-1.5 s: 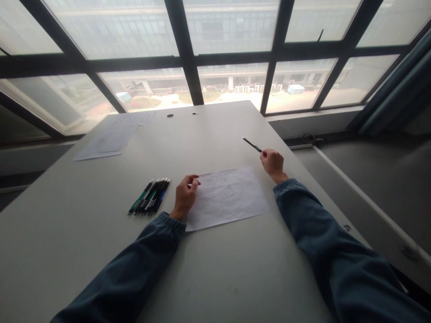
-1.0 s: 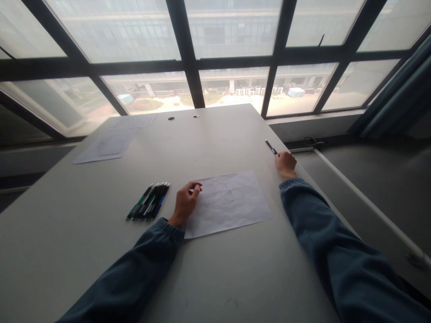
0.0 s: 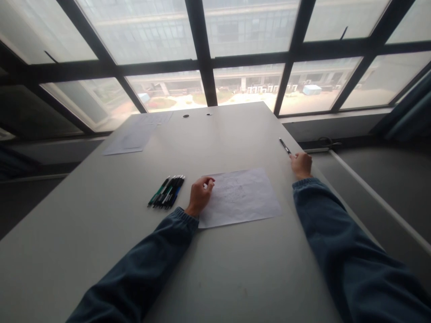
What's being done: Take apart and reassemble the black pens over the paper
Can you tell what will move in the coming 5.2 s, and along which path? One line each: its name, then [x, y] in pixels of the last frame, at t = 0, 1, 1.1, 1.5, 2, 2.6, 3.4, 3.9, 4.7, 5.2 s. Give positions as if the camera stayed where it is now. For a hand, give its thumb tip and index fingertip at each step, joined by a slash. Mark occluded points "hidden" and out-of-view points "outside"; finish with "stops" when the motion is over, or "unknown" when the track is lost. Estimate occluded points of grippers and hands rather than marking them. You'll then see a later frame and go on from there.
black retractable pen: hidden hidden hidden [178, 189] [210, 180] [230, 178] stops
left hand: [212, 181]/[215, 182] [181, 185]/[178, 185] [181, 185]/[178, 185] [182, 184]/[178, 184] [206, 173]/[206, 174] [216, 181]/[213, 178] stops
right hand: [290, 156]/[293, 156] [276, 162]/[275, 168] [276, 162]/[275, 168] [276, 162]/[275, 168] [255, 171]/[251, 172] [247, 178]/[245, 177] [249, 177]/[250, 175] stops

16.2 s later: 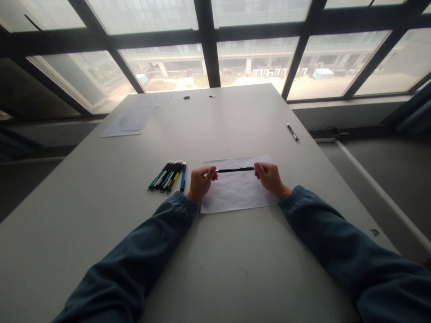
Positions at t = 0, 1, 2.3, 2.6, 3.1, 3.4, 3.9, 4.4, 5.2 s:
left hand: [215, 167]/[216, 179] [220, 171]/[218, 172] [217, 171]/[217, 165] [221, 171]/[219, 167] [221, 171]/[218, 174] [220, 171]/[217, 178] [218, 170]/[221, 166] [224, 172]/[221, 171] [222, 172]/[220, 178]
right hand: [254, 163]/[257, 177] [252, 165]/[254, 174] [253, 165]/[253, 171] [253, 164]/[253, 171] [252, 165]/[253, 170] [250, 168]/[249, 165] stops

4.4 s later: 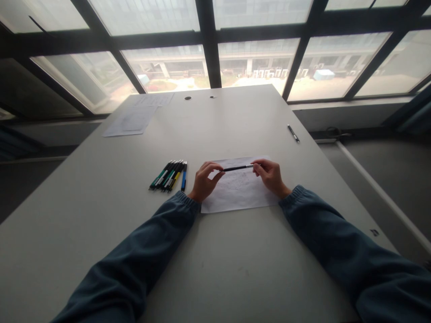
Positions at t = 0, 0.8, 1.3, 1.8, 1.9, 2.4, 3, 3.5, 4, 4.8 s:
black retractable pen: [238, 168] [237, 170] [237, 170] [237, 168] [237, 168] [238, 168] [238, 167] [239, 168] [252, 162] [245, 158]
right hand: [254, 165]/[251, 165] [251, 167]/[251, 168] [252, 165]/[251, 166] [253, 163]/[252, 166] [253, 163]/[252, 166] [252, 165]/[252, 166] [252, 165]/[252, 162] [253, 165]/[253, 162] [268, 157]/[267, 157] [257, 161]/[256, 159]

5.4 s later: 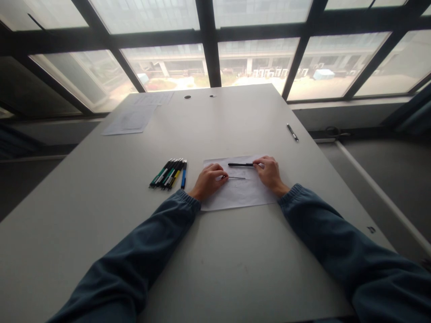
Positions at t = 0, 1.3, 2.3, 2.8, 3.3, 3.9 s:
left hand: [228, 177]/[228, 178] [224, 173]/[225, 173] [219, 171]/[224, 166] [215, 166]/[219, 163] [212, 165]/[216, 164] [226, 176]/[226, 176]
right hand: [255, 164]/[252, 164] [248, 172]/[246, 175] [248, 167]/[247, 172] [255, 164]/[249, 163] [256, 165]/[251, 166] [247, 172]/[245, 173]

